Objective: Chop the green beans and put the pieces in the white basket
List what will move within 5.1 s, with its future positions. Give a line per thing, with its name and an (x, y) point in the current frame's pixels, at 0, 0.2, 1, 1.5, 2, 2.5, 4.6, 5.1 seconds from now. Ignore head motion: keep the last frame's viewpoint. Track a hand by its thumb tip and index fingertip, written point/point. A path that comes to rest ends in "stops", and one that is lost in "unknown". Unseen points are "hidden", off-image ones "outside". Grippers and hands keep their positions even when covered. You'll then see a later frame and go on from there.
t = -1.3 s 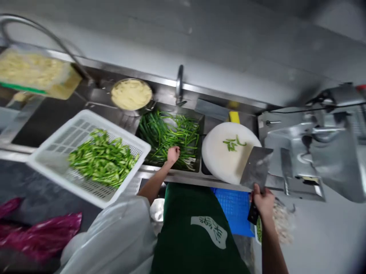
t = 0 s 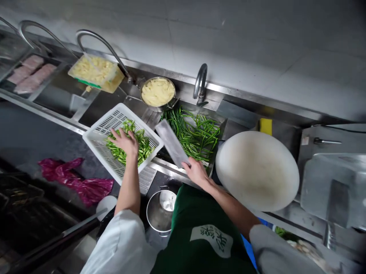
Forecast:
steel cleaver with black handle: (174, 146) (221, 154) (243, 170) (257, 180) (260, 182) (262, 182) (262, 182) (259, 179)
left hand: (136, 128)/(130, 125) (176, 140)/(178, 139) (173, 145)/(174, 143) (163, 146)/(164, 145) (196, 144)/(196, 143) (199, 142)/(199, 143) (208, 132)/(205, 132) unknown
right hand: (184, 162)/(187, 165) (219, 166)/(224, 173) unknown

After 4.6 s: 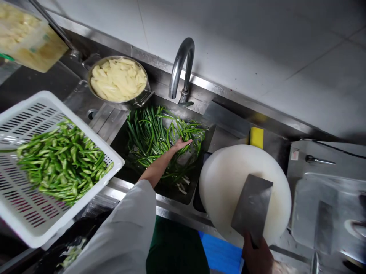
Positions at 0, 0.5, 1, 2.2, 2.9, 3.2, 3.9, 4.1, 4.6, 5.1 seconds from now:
steel cleaver with black handle: (252, 211) (250, 209) (248, 208) (292, 224) (288, 224) stops
bunch of long green beans: (186, 139) (181, 142) (173, 147) (260, 202) (245, 194) (238, 191) (237, 193) (237, 193) (254, 202) (242, 194)

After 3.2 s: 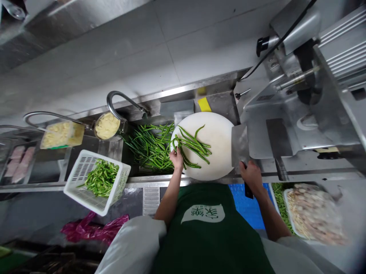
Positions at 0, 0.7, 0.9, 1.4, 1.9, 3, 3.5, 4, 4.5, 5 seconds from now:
steel cleaver with black handle: (241, 151) (241, 151) (241, 150) (241, 151) (241, 151) (240, 150) (240, 150) (226, 147) (225, 147) (231, 148)
bunch of long green beans: (192, 147) (193, 148) (192, 148) (194, 147) (194, 147) (199, 151) (195, 154) (198, 141) (196, 140) (201, 142)
left hand: (180, 147)/(182, 148) (183, 155)/(180, 156) (183, 149)/(182, 152) (187, 143)/(185, 144) (192, 155)/(192, 153) (203, 142)/(207, 142) (198, 171)/(198, 149) (209, 144)/(204, 130) (207, 148)/(205, 133) (193, 154)/(200, 142)
right hand: (241, 163)/(245, 166) (240, 163)/(245, 166) (240, 163)/(245, 166) (240, 163)/(244, 165) (240, 163)/(244, 166) (240, 162)/(243, 165) (240, 163)/(243, 164) (233, 168)/(232, 166) (233, 165)/(233, 165) (237, 165)/(238, 166)

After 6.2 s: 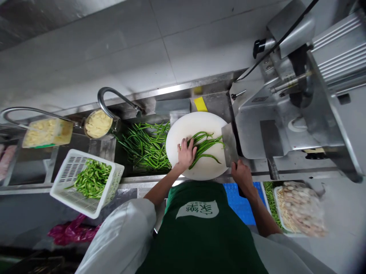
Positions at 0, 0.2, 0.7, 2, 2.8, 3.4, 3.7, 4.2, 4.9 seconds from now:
steel cleaver with black handle: (230, 149) (230, 149) (231, 149) (235, 149) (199, 145) (198, 145) (194, 144) (201, 140) (202, 143)
bunch of long green beans: (200, 147) (201, 146) (199, 149) (200, 147) (199, 142) (199, 140) (196, 141) (192, 142) (196, 141)
left hand: (194, 146)/(193, 139) (199, 154)/(200, 146) (181, 135)/(182, 130) (201, 159)/(192, 145) (191, 148)/(181, 138) (192, 146)/(182, 136) unknown
right hand: (234, 163)/(235, 165) (234, 163)/(235, 165) (235, 163)/(236, 165) (239, 162)/(240, 164) (204, 153)/(206, 156) (202, 154)/(207, 155) (198, 153)/(202, 154) (204, 148)/(207, 152) (207, 150)/(211, 152)

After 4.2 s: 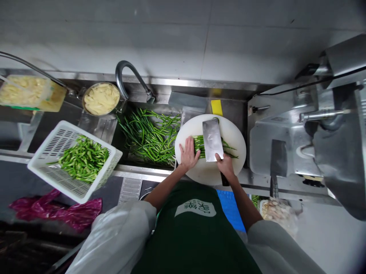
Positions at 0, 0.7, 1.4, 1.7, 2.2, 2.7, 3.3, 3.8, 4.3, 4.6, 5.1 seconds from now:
steel cleaver with black handle: (213, 144) (212, 147) (205, 144) (204, 141) (236, 145) (217, 144) (214, 146) (207, 141) (207, 140) (234, 145) (222, 143)
left hand: (200, 150)/(194, 139) (207, 148)/(199, 136) (205, 147)/(198, 135) (201, 152)/(198, 140) (210, 154)/(206, 139) (211, 150)/(203, 136) (211, 149)/(202, 135) (207, 147)/(201, 135) (203, 151)/(202, 139) (210, 154)/(209, 140) (214, 147)/(206, 134)
right hand: (215, 153)/(215, 157) (216, 156)/(218, 158) (206, 153)/(209, 156) (208, 152)/(210, 154) (235, 153)/(233, 158) (220, 152)/(221, 156) (217, 155)/(220, 158) (208, 152)/(210, 155) (210, 151)/(210, 153) (232, 154)/(231, 157) (224, 151)/(224, 155)

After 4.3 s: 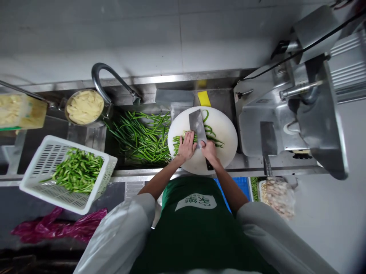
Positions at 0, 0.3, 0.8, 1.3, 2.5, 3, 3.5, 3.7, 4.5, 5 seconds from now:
steel cleaver with black handle: (198, 132) (224, 133) (213, 132) (212, 135) (209, 130) (241, 139) (216, 133) (218, 133) (212, 131) (213, 129)
bunch of long green beans: (200, 139) (196, 139) (192, 139) (190, 137) (190, 139) (197, 136) (193, 137) stops
left hand: (196, 143)/(193, 132) (203, 145)/(200, 132) (206, 137)/(197, 126) (205, 135)/(196, 123) (200, 141)/(198, 130) (212, 141)/(205, 122) (202, 130)/(195, 119) (212, 133)/(204, 122) (212, 131)/(204, 119) (208, 134)/(204, 124)
right hand: (203, 142)/(204, 144) (224, 141)/(223, 145) (217, 140)/(217, 144) (216, 144)/(219, 148) (212, 140)/(214, 144) (241, 148)/(238, 153) (222, 142)/(222, 146) (224, 142)/(224, 144) (217, 141)/(219, 144) (217, 139)/(218, 142)

